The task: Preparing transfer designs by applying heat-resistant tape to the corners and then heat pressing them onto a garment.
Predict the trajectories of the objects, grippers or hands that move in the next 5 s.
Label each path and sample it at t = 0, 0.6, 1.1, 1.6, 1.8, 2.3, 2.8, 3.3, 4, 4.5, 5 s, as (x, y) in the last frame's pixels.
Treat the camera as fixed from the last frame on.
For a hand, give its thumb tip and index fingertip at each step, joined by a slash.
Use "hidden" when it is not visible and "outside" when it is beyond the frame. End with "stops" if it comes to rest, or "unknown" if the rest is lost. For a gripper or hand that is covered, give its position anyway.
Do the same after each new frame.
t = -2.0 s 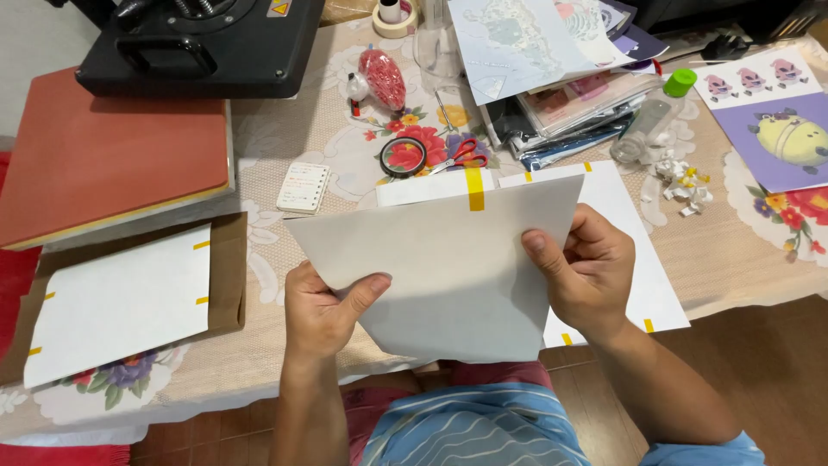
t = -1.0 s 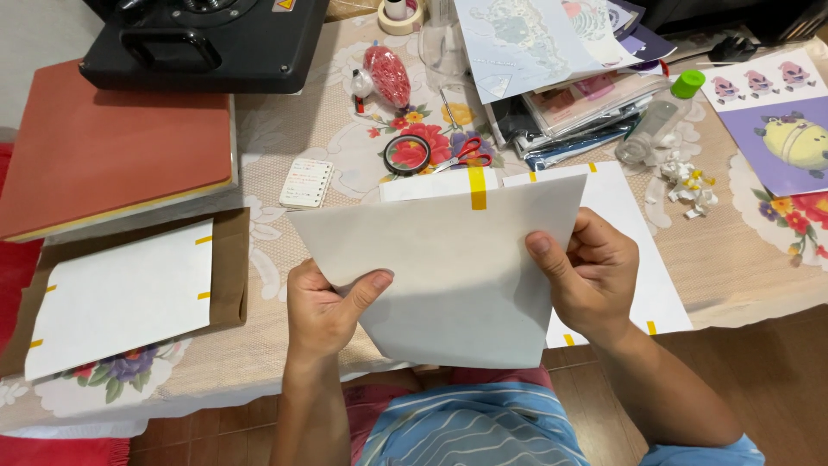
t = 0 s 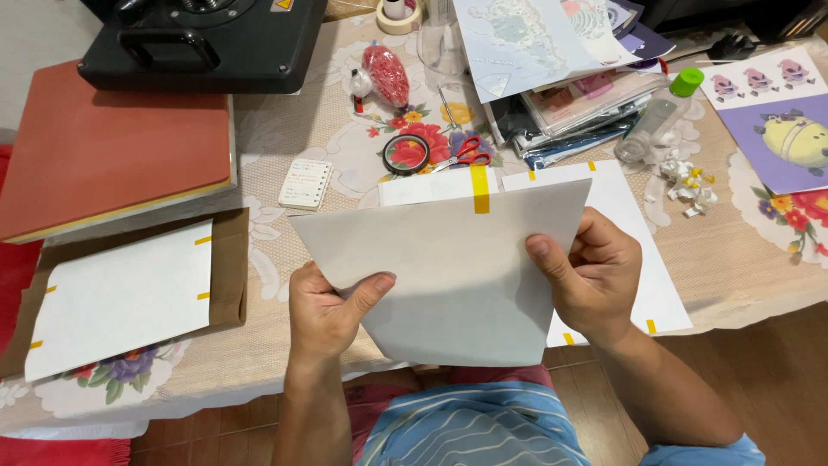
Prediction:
white transfer sheet with yellow tape tabs: (452, 272) (453, 269) (454, 276) (457, 276) (456, 277) (453, 229) (415, 194) (423, 184) (454, 190) (445, 228) (430, 265)
left hand: (387, 275)/(380, 267) (385, 275)/(349, 222) (469, 185)/(471, 208) (476, 216)/(459, 232) (480, 228)/(455, 236) (448, 143)/(411, 166) (366, 94)/(337, 106) (355, 106)/(350, 118) (404, 259)/(426, 252) (418, 258)/(426, 253) (364, 295)/(369, 245)
right hand: (546, 241)/(549, 243) (546, 240)/(550, 242) (534, 246)/(543, 247) (528, 255)/(555, 268) (531, 255)/(548, 256) (530, 215)/(522, 191) (519, 218)/(509, 228) (496, 233)/(490, 224) (512, 225)/(509, 214) (518, 227)/(514, 215) (509, 280)/(497, 233)

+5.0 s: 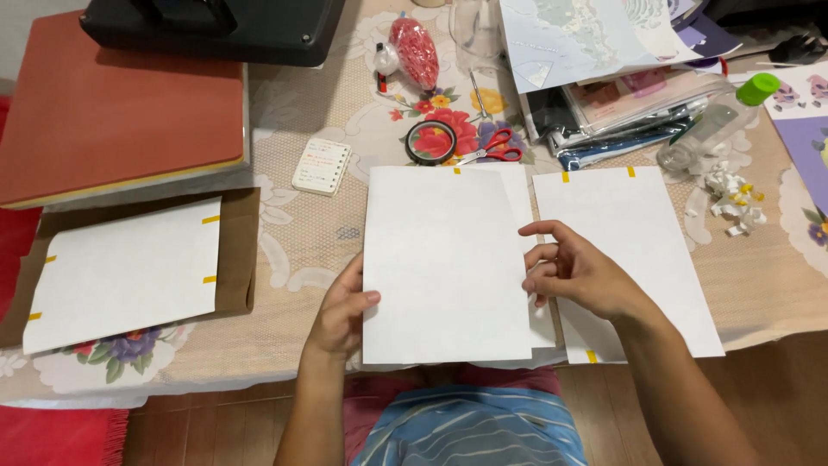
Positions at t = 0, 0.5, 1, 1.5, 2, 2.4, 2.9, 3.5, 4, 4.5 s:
white transfer sheet with yellow tape tabs: (446, 264) (438, 282) (433, 281) (433, 281) (433, 281) (431, 276) (434, 278) (440, 276) stops
dark roll of heat-resistant tape: (431, 142) (431, 142) (431, 139) (429, 138) (422, 136) (413, 145) stops
short strip of yellow tape: hidden hidden hidden (455, 165) (461, 170) (466, 174) (452, 175) (426, 182) (431, 182) (435, 178)
left hand: (377, 295)/(385, 240) (382, 287)/(361, 271) (434, 173)/(434, 144) (429, 165)/(429, 158) (422, 166)/(418, 149) (410, 223)/(372, 191) (403, 216)/(391, 187) (412, 204)/(406, 183) (410, 198)/(411, 182) (411, 204)/(411, 189)
right hand: (530, 290)/(521, 238) (499, 172)/(499, 157) (462, 152)/(460, 141) (463, 149)/(464, 144) (470, 144)/(473, 134) (469, 193)/(472, 168) (458, 212)/(456, 176) (425, 210)/(426, 181) (425, 206)/(430, 183) (426, 206)/(433, 179)

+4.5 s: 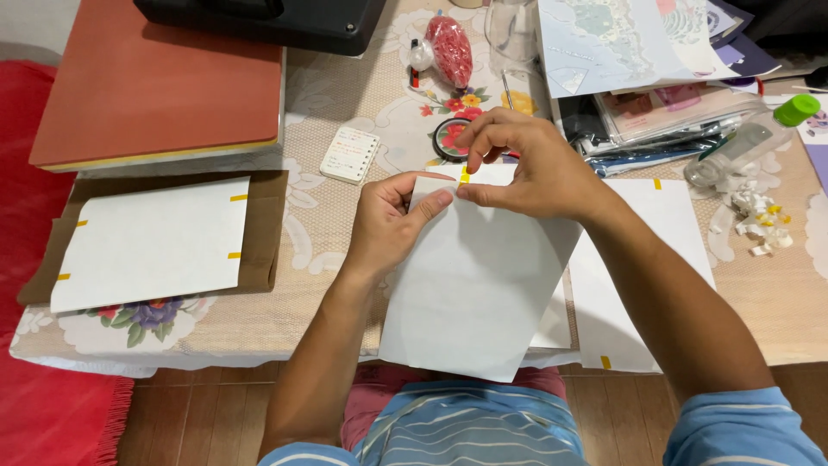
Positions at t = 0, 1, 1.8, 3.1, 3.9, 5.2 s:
white transfer sheet with yellow tape tabs: (470, 272) (469, 274) (486, 203) (486, 244) (437, 276) (437, 276)
dark roll of heat-resistant tape: (453, 138) (453, 138) (453, 138) (453, 138) (462, 140) (474, 164)
short strip of yellow tape: (464, 175) hidden hidden (514, 355) (470, 367) (470, 367)
left hand: (445, 196)/(446, 182) (455, 185)/(454, 175) (278, 241)/(386, 197) (437, 182)/(433, 166) (448, 166)/(462, 152) (453, 196)/(470, 193)
right hand: (461, 199)/(471, 173) (463, 185)/(468, 185) (595, 98)/(602, 118) (536, 221)/(541, 201) (472, 169)/(486, 130) (480, 194)/(506, 167)

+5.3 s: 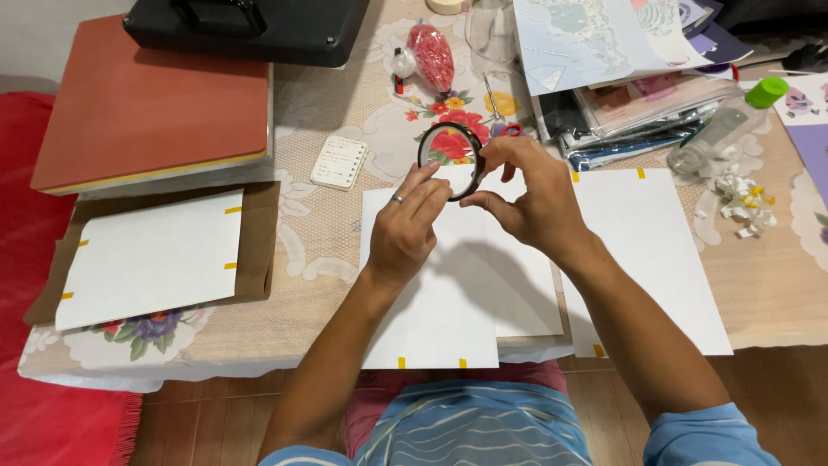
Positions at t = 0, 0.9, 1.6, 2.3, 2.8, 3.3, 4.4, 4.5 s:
dark roll of heat-resistant tape: (450, 162) (450, 159) (453, 175) (431, 177) (426, 177) (439, 175) (448, 176) (448, 178)
small red-handled scissors: (505, 133) (505, 133) (505, 133) (494, 142) (503, 130) (497, 158) (497, 144) (495, 144)
left hand: (436, 194)/(452, 191) (433, 192)/(449, 189) (459, 171)/(451, 158) (421, 143)/(430, 145) (426, 137)/(433, 144) (449, 136)/(454, 143) (454, 141)/(466, 149) (458, 142)/(466, 154)
right hand: (461, 191)/(482, 154) (487, 156)/(484, 155) (495, 171)/(502, 176) (515, 155)/(503, 138) (526, 146)/(517, 118) (520, 184)/(507, 154) (517, 173)/(510, 138) (515, 172)/(509, 138)

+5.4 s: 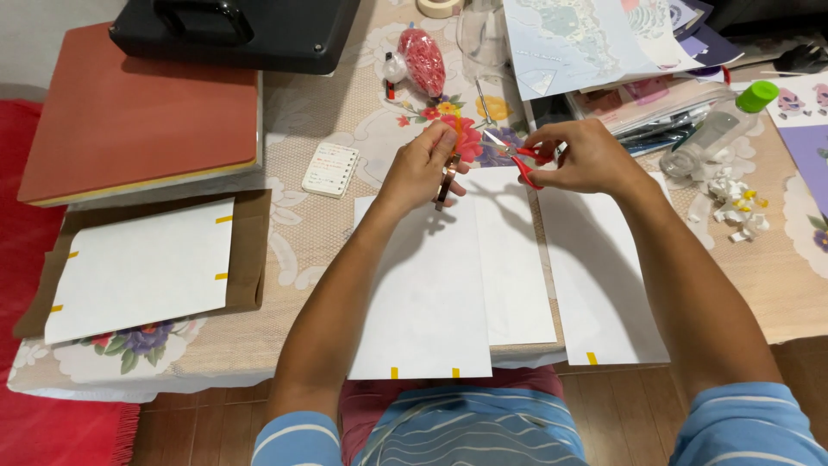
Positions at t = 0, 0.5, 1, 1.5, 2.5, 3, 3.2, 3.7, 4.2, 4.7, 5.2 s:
dark roll of heat-resistant tape: (445, 183) (449, 198) (449, 200) (445, 200) (434, 199) (435, 197) (433, 200) (437, 199) stops
small red-handled scissors: (510, 153) (516, 173) (517, 178) (511, 180) (504, 177) (507, 183) (522, 173) (514, 190) (509, 187) stops
left hand: (454, 130)/(463, 148) (468, 162)/(477, 166) (469, 169)/(474, 175) (466, 174)/(470, 180) (458, 170)/(457, 179) (457, 170)/(458, 180) (454, 173)/(452, 184) (460, 171)/(461, 176) (463, 173)/(464, 181) stops
right hand: (530, 178)/(524, 147) (529, 198)/(512, 172) (530, 206)/(513, 180) (527, 211)/(509, 183) (515, 203)/(504, 175) (511, 214)/(505, 184) (520, 204)/(516, 176) (519, 215)/(515, 196) (514, 207)/(506, 192) (506, 218)/(504, 196) (504, 219)/(504, 196)

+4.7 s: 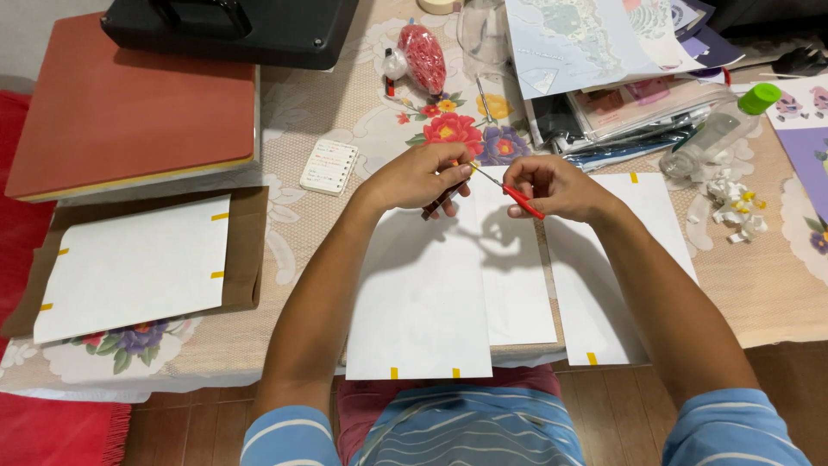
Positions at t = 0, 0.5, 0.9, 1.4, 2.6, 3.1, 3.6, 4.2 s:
dark roll of heat-resistant tape: (441, 198) (444, 197) (446, 197) (448, 198) (446, 199) (452, 138) (443, 139) (443, 139)
small red-handled scissors: (507, 189) (507, 188) (510, 189) (510, 191) (521, 186) (511, 150) (483, 150) (480, 159)
left hand: (470, 172)/(467, 183) (470, 170)/(470, 181) (474, 171)/(471, 183) (475, 173)/(472, 184) (472, 176)/(467, 186) (450, 152)/(458, 124) (426, 159)/(414, 123) (411, 169)/(395, 141)
right hand: (508, 218)/(505, 196) (506, 219)/(505, 195) (508, 220)/(506, 196) (510, 226)/(509, 199) (517, 221)/(517, 189) (521, 178)/(522, 147) (503, 164)/(492, 135) (510, 174)/(500, 163)

